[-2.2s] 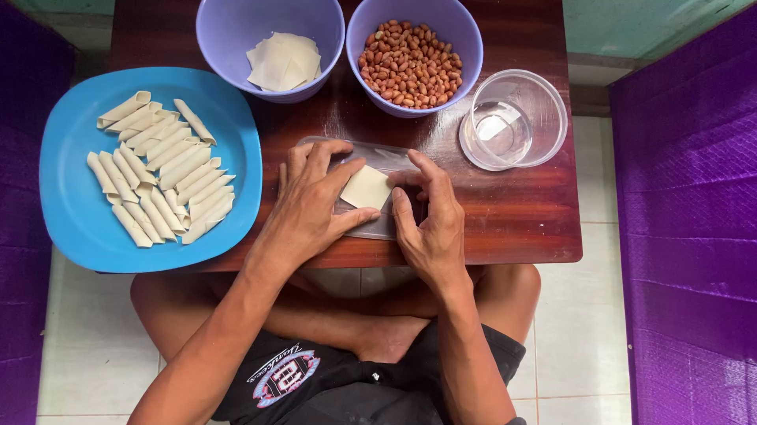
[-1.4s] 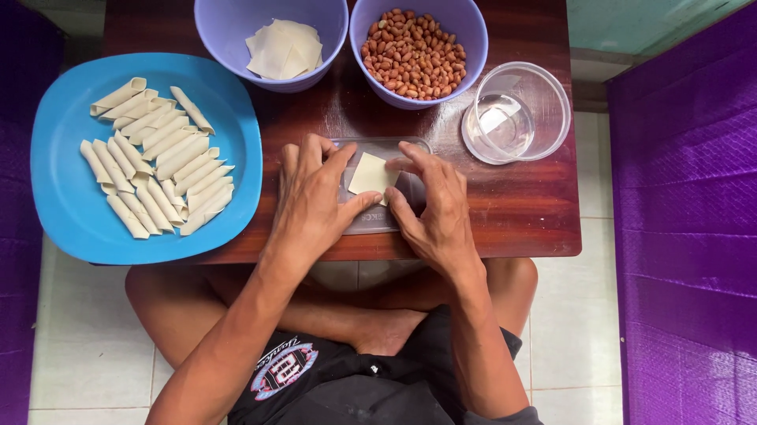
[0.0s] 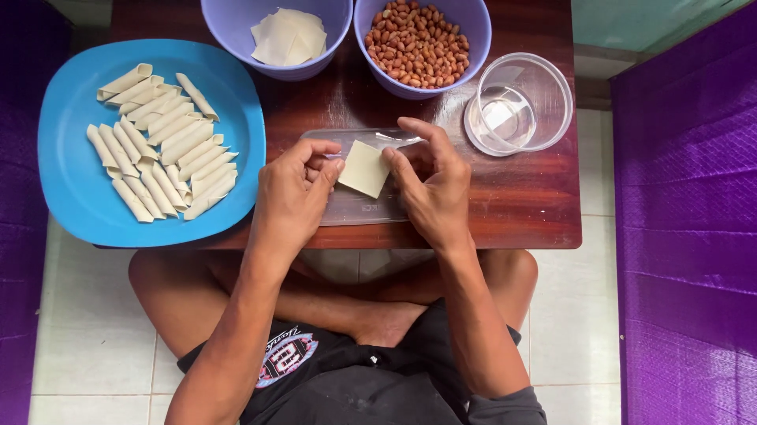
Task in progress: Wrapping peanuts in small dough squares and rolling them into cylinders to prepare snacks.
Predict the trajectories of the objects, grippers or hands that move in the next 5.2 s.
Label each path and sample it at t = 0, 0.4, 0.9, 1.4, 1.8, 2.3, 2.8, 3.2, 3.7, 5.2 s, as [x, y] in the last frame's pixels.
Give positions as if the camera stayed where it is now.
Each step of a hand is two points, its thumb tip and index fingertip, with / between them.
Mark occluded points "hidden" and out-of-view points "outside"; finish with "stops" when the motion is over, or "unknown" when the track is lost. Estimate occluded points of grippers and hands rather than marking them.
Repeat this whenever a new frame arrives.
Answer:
reddish-brown peanuts: hidden hidden hidden hidden hidden hidden hidden hidden [416, 22] [367, 184]
left hand: [337, 161]/[339, 151] [359, 188]/[348, 154] [364, 197]/[359, 155] [381, 191]/[364, 140] [384, 157]/[368, 110] outside [361, 2]/outside [360, 6]/outside outside [362, 189]/[362, 186]
right hand: [388, 154]/[401, 120] [388, 154]/[397, 121] [395, 155]/[400, 127] [397, 156]/[401, 131] [407, 151]/[424, 112] [428, 48]/[414, 1] [413, 48]/outside [423, 52]/[412, 5] [420, 33]/outside [375, 187]/[381, 130]

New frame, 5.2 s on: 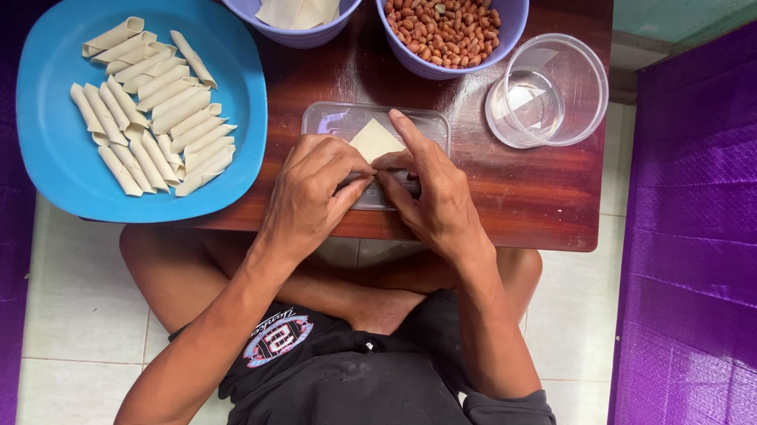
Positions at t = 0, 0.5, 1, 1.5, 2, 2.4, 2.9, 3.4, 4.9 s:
left hand: [369, 176]/[369, 174] [369, 172]/[373, 172] [377, 165]/[372, 167] [376, 160]/[371, 164] [374, 157]/[368, 158] [371, 156]/[369, 156] [370, 153]/[366, 149] [370, 150]/[366, 143] [368, 167]/[370, 160]
right hand: [383, 176]/[395, 114] [387, 169]/[403, 106] [404, 161]/[420, 105] [394, 168]/[406, 114] [386, 163]/[389, 108] [382, 160]/[390, 100] [381, 154]/[391, 95] [381, 148]/[389, 80] [381, 163]/[388, 106]

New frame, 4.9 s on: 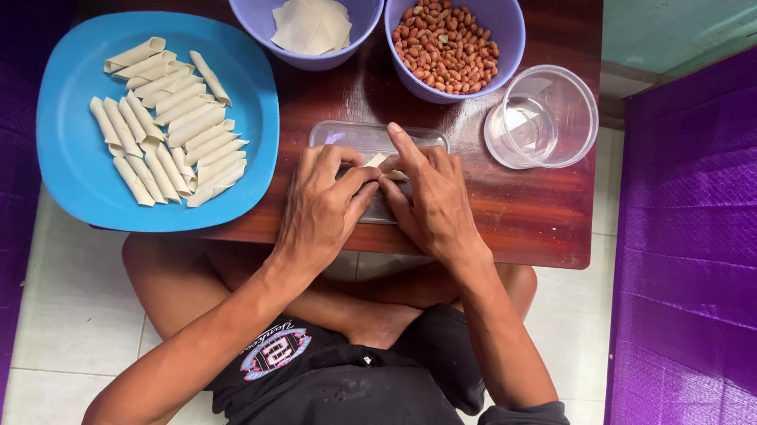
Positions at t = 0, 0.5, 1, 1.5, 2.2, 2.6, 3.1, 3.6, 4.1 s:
pale dough square wrapper: [380, 165] [383, 164] [386, 160] [382, 161] [475, 162] [506, 143] [489, 147] [473, 147] [455, 158]
left hand: [373, 183]/[375, 176] [372, 173]/[374, 167] [375, 163]/[373, 158] [383, 181]/[391, 181] [482, 161]/[474, 181] [520, 146]/[510, 164] [492, 147]/[484, 165] [474, 148]/[459, 177] [458, 160]/[455, 177]
right hand: [385, 179]/[394, 127] [384, 171]/[396, 118] [382, 168]/[399, 107] [387, 171]/[447, 123] [560, 164]/[591, 136] [491, 175]/[534, 140] [497, 177]/[535, 143] [520, 178]/[563, 143] [511, 190]/[528, 162]

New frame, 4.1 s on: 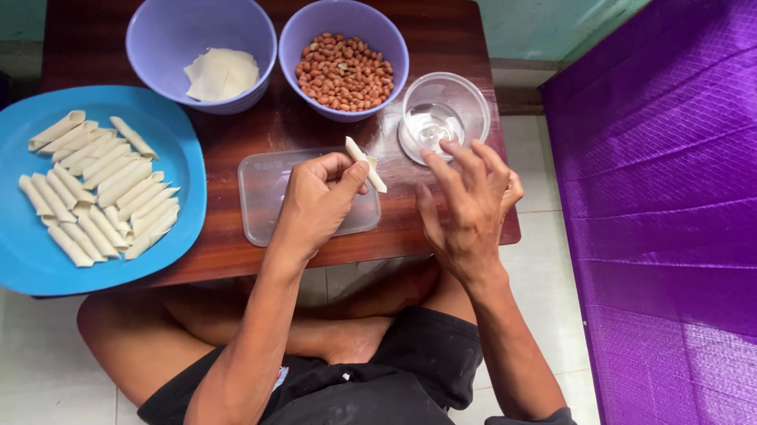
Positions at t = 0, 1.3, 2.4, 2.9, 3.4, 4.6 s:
pale dough square wrapper: [365, 164] [350, 186] [321, 179] [260, 190] [160, 172] [169, 174]
left hand: [368, 165]/[370, 181] [349, 180]/[346, 208] [319, 176]/[322, 192] [257, 194]/[246, 190] [109, 178]/[110, 173] [116, 180]/[120, 169]
right hand: [420, 182]/[423, 155] [387, 205]/[357, 184] [356, 201]/[354, 140] [256, 200]/[279, 136] [145, 182]/[148, 110] [159, 159]/[144, 110]

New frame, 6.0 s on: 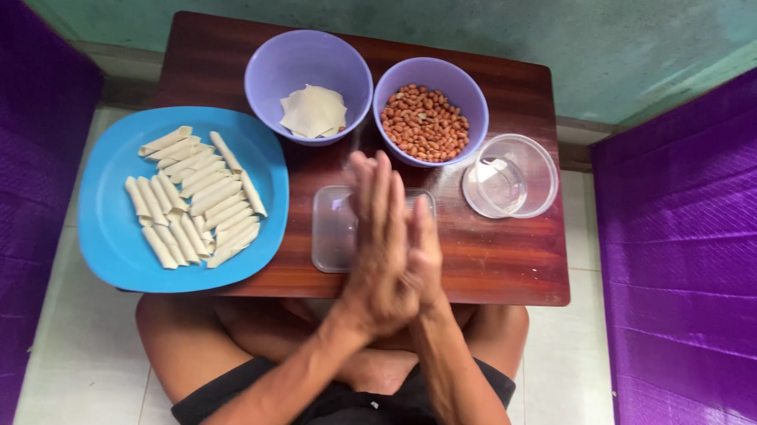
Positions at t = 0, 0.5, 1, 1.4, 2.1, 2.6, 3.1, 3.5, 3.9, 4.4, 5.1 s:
pale dough square wrapper: hidden hidden [328, 114] [327, 113] [394, 228] [389, 232] [387, 239] [390, 250] [395, 240] [389, 236] [383, 244]
left hand: [422, 249]/[399, 174] [364, 211]/[339, 143] [309, 108]/[318, 110] [311, 125]/[307, 95] [383, 210]/[387, 204] [381, 215]/[389, 227] [368, 206]/[371, 238] [391, 227]/[393, 217] [393, 234]/[389, 220] [377, 222]/[376, 212] [385, 227]/[389, 210]
right hand: [413, 200]/[378, 168] [340, 197]/[318, 136] [345, 150]/[338, 113] [343, 146]/[338, 94] [405, 226]/[429, 194] [412, 215]/[421, 187] [404, 221]/[414, 191] [414, 228]/[425, 196] [424, 217]/[449, 187] [420, 215]/[441, 187] [389, 218]/[416, 185]

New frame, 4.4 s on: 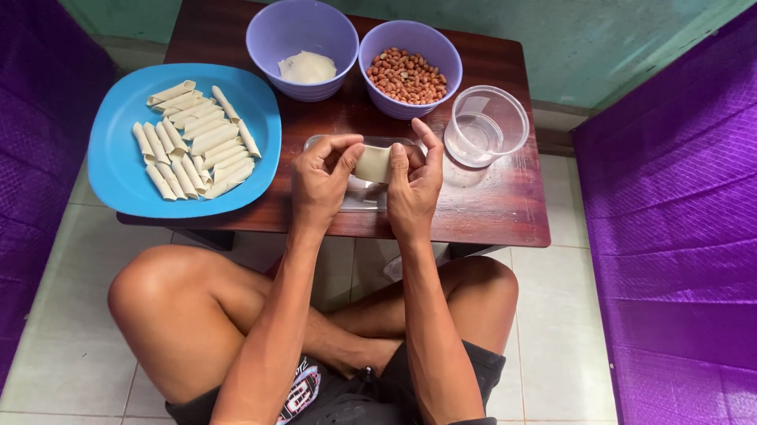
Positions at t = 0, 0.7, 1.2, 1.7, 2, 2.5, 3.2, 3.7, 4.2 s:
pale dough square wrapper: [373, 164] [366, 164] [370, 148] [357, 154] [368, 151] [372, 154] [363, 165] [366, 166] [363, 158]
left hand: [360, 143]/[359, 135] [367, 143]/[369, 126] [360, 140]/[359, 131] [354, 136]/[358, 122] [359, 140]/[361, 127] [377, 156]/[363, 123] [356, 142]/[363, 157] [359, 145]/[368, 126] [356, 148]/[364, 122]
right hand: [401, 146]/[419, 121] [372, 143]/[395, 115] [383, 137]/[409, 114] [366, 146]/[395, 114] [386, 140]/[410, 114] [385, 143]/[411, 120] [383, 147]/[389, 119] [387, 146]/[396, 120] [376, 151]/[394, 119]

